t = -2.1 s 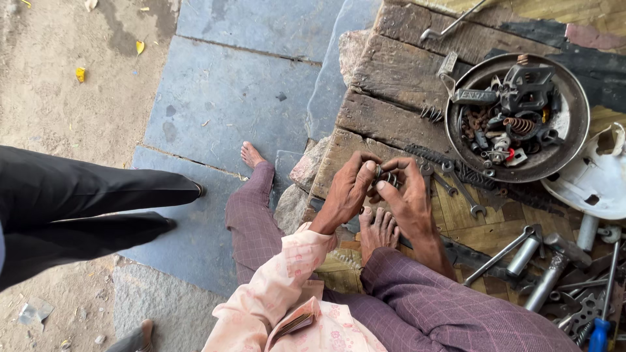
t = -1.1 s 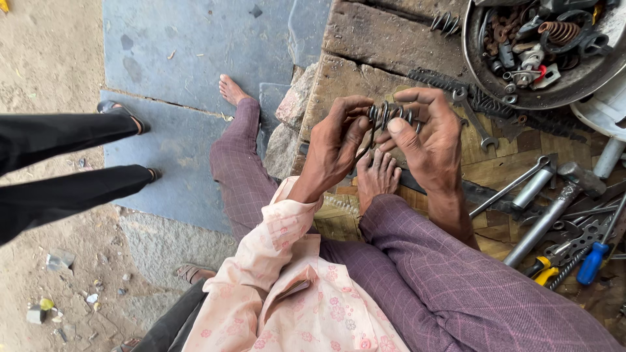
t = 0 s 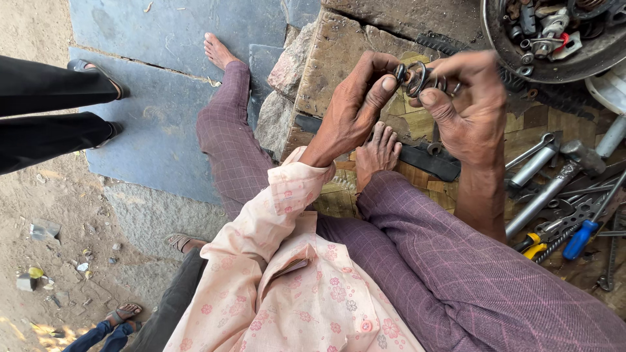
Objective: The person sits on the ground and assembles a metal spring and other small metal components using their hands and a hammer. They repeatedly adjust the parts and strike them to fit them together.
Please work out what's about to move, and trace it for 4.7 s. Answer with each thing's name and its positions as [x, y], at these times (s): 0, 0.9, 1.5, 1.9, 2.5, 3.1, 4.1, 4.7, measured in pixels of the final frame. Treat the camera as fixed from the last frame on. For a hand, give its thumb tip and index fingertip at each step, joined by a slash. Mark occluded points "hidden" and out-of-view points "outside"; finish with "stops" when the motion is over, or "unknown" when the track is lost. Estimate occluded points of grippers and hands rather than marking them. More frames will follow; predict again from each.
dark metal coil spring: [426, 80] [398, 99] [387, 98] [388, 100] [371, 63] [394, 62] [377, 94] [354, 101]
U-shaped bent wire frame: hidden hidden hidden hidden [387, 80] hidden [404, 57] [382, 60]
left hand: [392, 79]/[397, 71] [379, 116]/[384, 85] [374, 119]/[371, 98] [376, 119]/[373, 103] [356, 83]/[361, 68] [392, 103]/[394, 63] [383, 107]/[392, 75] [362, 113]/[361, 96]
right hand: [425, 95]/[440, 69] [400, 116]/[417, 86] [393, 118]/[403, 92] [395, 120]/[405, 94] [393, 95]/[405, 77] [388, 94]/[407, 69] [400, 106]/[397, 89] [387, 87]/[387, 95]

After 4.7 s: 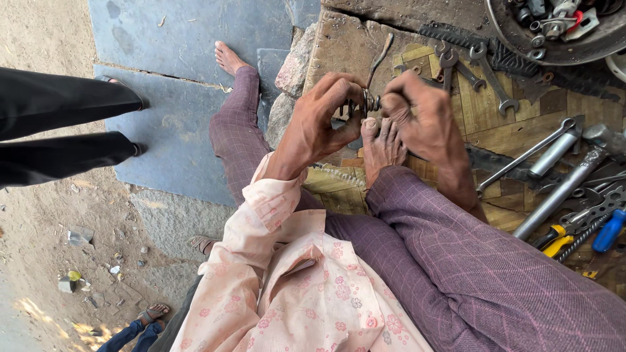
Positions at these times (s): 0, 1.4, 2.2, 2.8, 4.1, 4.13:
dark metal coil spring: [352, 105] [344, 106] [344, 104] [343, 100] stops
U-shaped bent wire frame: [378, 63] [374, 58] [369, 59] [366, 56] [372, 56] [372, 56]
left hand: [361, 117]/[359, 99] [355, 116]/[352, 103] [352, 118]/[347, 104] [354, 112]/[346, 99] [348, 108]/[344, 95] [347, 108]/[344, 96]
right hand: [386, 89]/[387, 96] [372, 104]/[374, 95] [372, 108]/[378, 96] [372, 106]/[381, 99] [371, 98]/[378, 91] [371, 100]/[378, 93]

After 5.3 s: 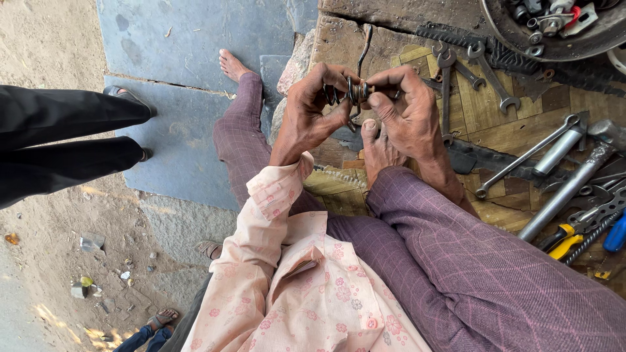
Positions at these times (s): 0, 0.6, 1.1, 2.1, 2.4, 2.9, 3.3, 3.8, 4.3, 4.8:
dark metal coil spring: [339, 94] [354, 78] [375, 74] [323, 92] [334, 100] [330, 106] [329, 93] [352, 68] stops
U-shaped bent wire frame: [364, 54] [371, 78] [388, 90] [371, 81] stops
small rusty bolt: [370, 90] hidden hidden hidden hidden hidden hidden [289, 78] [288, 91] hidden
left hand: [350, 102]/[344, 94] [364, 87]/[358, 79] [385, 81]/[378, 71] [328, 96]/[322, 88] [336, 105]/[333, 93] [337, 108]/[332, 102] [338, 95]/[334, 86] [286, 83]/[278, 79] [284, 92]/[280, 84] [283, 89]/[289, 87]
right hand: [370, 97]/[375, 84] [403, 71]/[402, 63] [442, 59]/[438, 54] [449, 71]/[447, 72] [365, 105]/[367, 90] [354, 107]/[357, 105] [371, 101]/[375, 98] [431, 102]/[425, 83] [403, 101]/[402, 89] [416, 97]/[420, 93]

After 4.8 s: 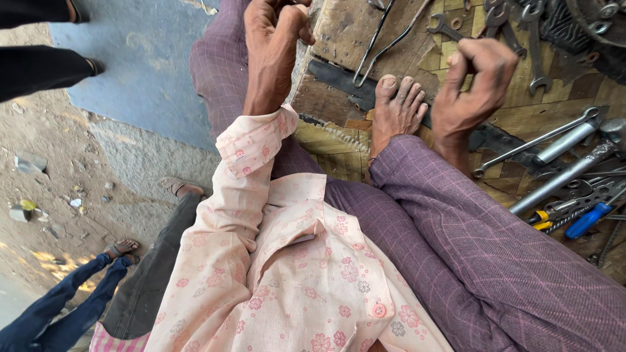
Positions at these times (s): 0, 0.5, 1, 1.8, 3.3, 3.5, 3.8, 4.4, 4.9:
small rusty bolt: hidden hidden hidden hidden [415, 63] [418, 62] [415, 63] [421, 55] [429, 54]
small rusty nut: hidden hidden hidden hidden [425, 61] [427, 60] [424, 62] [430, 56] [439, 57]
left hand: [299, 12]/[307, 9] [353, 116]/[345, 114] [364, 108]/[345, 106] [391, 90]/[382, 95] [412, 62]/[424, 44] [414, 58]/[424, 43] [413, 59]/[422, 44] [407, 49]/[424, 39] [437, 37]/[452, 21]
right hand: [460, 53]/[465, 48] [417, 53]/[411, 46] [520, 61]/[495, 44] [503, 79]/[508, 61] [509, 59]/[518, 44] [502, 68]/[507, 54] [500, 46]/[505, 41] [495, 47]/[512, 41] [459, 61]/[469, 51]

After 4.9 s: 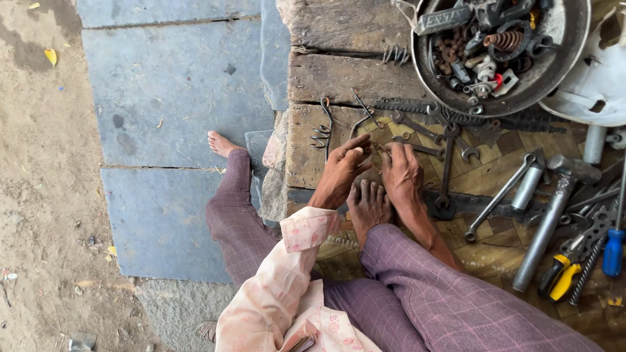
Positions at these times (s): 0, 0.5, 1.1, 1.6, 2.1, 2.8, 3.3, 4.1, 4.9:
small rusty nut: [367, 160] [373, 160] [375, 156] [365, 158] [366, 158] [363, 162] hidden hidden [353, 161]
left hand: [359, 150]/[368, 135] [362, 159]/[368, 151] [355, 163]/[356, 149] [358, 167]/[352, 159] [357, 172]/[354, 161] [358, 168]/[354, 160] [359, 168]/[356, 161] [359, 168]/[356, 161] [349, 160]/[345, 156]
right hand: [387, 156]/[390, 148] [368, 159]/[368, 151] [379, 161]/[378, 148] [368, 164]/[370, 152] [367, 162]/[371, 154] [379, 151]/[366, 154] [370, 149]/[367, 140] [372, 156]/[371, 136] [399, 132]/[395, 131]

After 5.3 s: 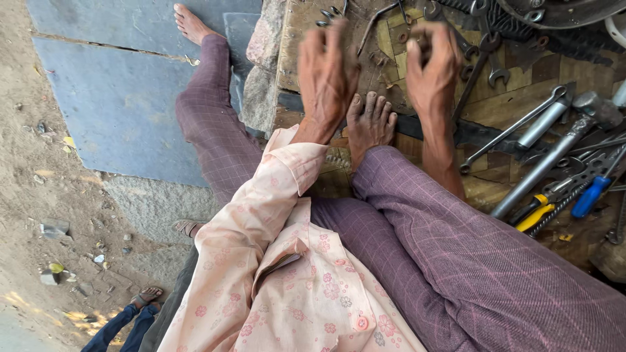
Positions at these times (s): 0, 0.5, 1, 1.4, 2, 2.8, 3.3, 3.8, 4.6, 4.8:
dark metal coil spring: [330, 16] [338, 10] [344, 24] [335, 29] [426, 76] stops
U-shaped bent wire frame: [360, 25] [360, 25] [360, 25] [360, 25] [360, 25] outside [313, 9] [327, 23] [336, 26] [336, 26]
short metal rod with eyelets: [403, 11] [427, 7] [445, 29] [441, 28] [460, 28] [469, 28] [443, 37] [414, 49] [336, 80] [336, 72]
left hand: [345, 46]/[340, 23] [360, 58]/outside [347, 43]/[331, 18] [349, 31]/[343, 29] [273, 72]/[275, 80] outside/[258, 2] unknown
right hand: [415, 38]/[419, 30] [419, 35]/[424, 30] [426, 49]/[433, 32] [434, 38]/[432, 34] [463, 39]/[455, 49] [464, 34]/[450, 33] [437, 45]/[428, 42] [407, 76]/[413, 29] [371, 68]/[369, 59] [372, 62]/[372, 55]

